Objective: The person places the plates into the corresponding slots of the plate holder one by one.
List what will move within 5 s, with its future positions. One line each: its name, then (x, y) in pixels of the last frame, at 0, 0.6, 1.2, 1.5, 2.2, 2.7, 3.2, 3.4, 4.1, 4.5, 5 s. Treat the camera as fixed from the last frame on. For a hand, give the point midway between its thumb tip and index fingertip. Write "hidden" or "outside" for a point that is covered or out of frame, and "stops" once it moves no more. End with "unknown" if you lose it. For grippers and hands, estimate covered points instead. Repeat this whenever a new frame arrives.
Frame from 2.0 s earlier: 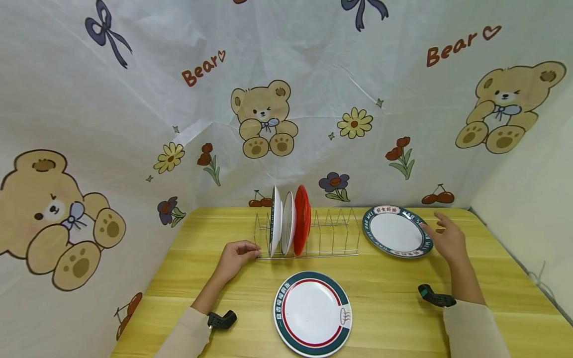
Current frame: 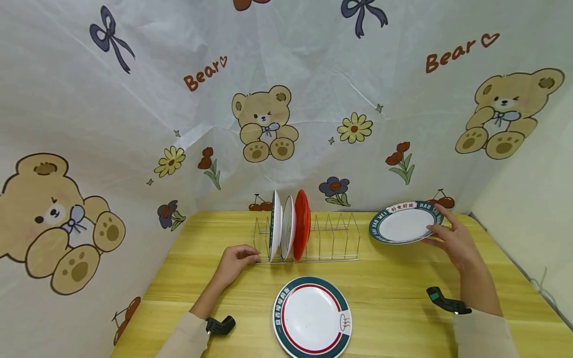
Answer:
white plate with green lettered rim: (406, 223) (411, 211) (409, 208) (402, 205) (367, 206) (342, 216) (331, 212) (326, 214) (315, 223) stops
right hand: (437, 214) (447, 202) (447, 197) (439, 194) (398, 198) (366, 207) (346, 204) (338, 204) (319, 209) (319, 210) (331, 227)

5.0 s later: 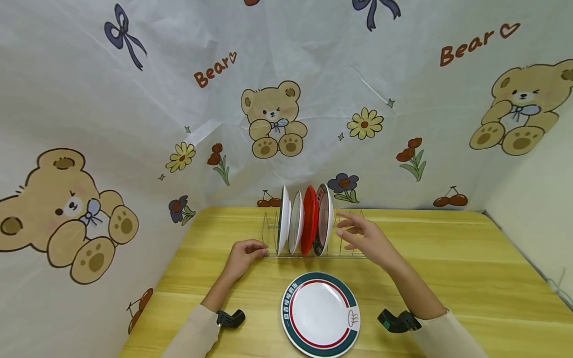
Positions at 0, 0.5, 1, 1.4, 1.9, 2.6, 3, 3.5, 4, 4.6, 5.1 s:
white plate with green rim and red ring: (321, 314) (321, 314) (321, 314) (321, 315) (322, 314) (322, 308) (327, 308) (327, 294) (342, 253) (384, 203) (385, 198)
right hand: (339, 224) (340, 265) (337, 289) (337, 290) (337, 287) (336, 277) (342, 280) (351, 270) (379, 239) (430, 201) (420, 202)

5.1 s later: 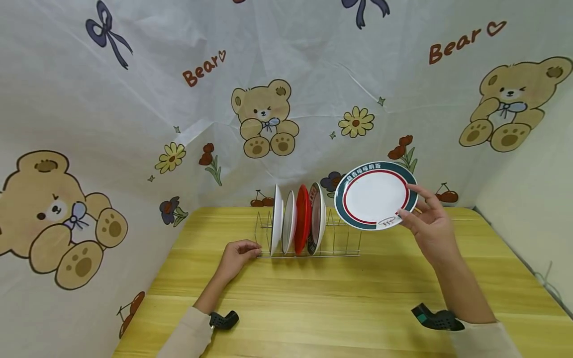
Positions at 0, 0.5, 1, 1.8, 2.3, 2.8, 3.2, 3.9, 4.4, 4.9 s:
white plate with green rim and red ring: (376, 196) (361, 205) (350, 209) (338, 218) (335, 215) (333, 216) (332, 217) (330, 219) (331, 220) (335, 217)
right hand: (410, 200) (383, 212) (367, 220) (347, 225) (342, 214) (339, 206) (337, 201) (342, 200) (361, 214) (363, 210)

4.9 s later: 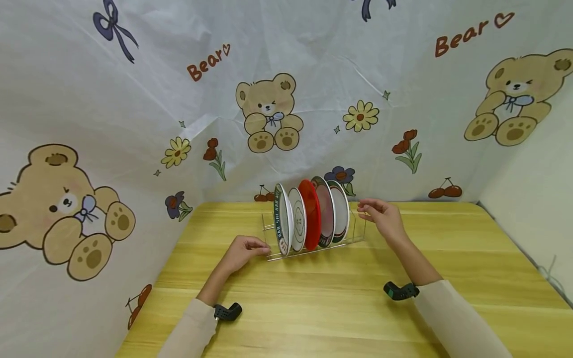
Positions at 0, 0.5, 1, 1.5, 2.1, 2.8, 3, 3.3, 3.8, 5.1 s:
white plate with green lettered rim: (324, 212) (329, 212) (330, 212) (332, 209) (327, 200) (328, 194) stops
white plate with green rim and red ring: (339, 212) (344, 210) (344, 210) (346, 204) (341, 192) (341, 188) (340, 188) (336, 185) (329, 185) hidden
wire plate rack with plates: (313, 231) (313, 233) (314, 233) (315, 235) (315, 240) (315, 241) (315, 240) (317, 239) (321, 241) (325, 242)
left hand: (272, 251) (272, 260) (260, 230) (268, 246) (269, 249) (275, 207) (282, 211) (282, 215) (281, 225) (286, 231)
right hand: (367, 204) (367, 196) (364, 207) (357, 213) (367, 207) (357, 230) (357, 229) (359, 225) (366, 224) (369, 222)

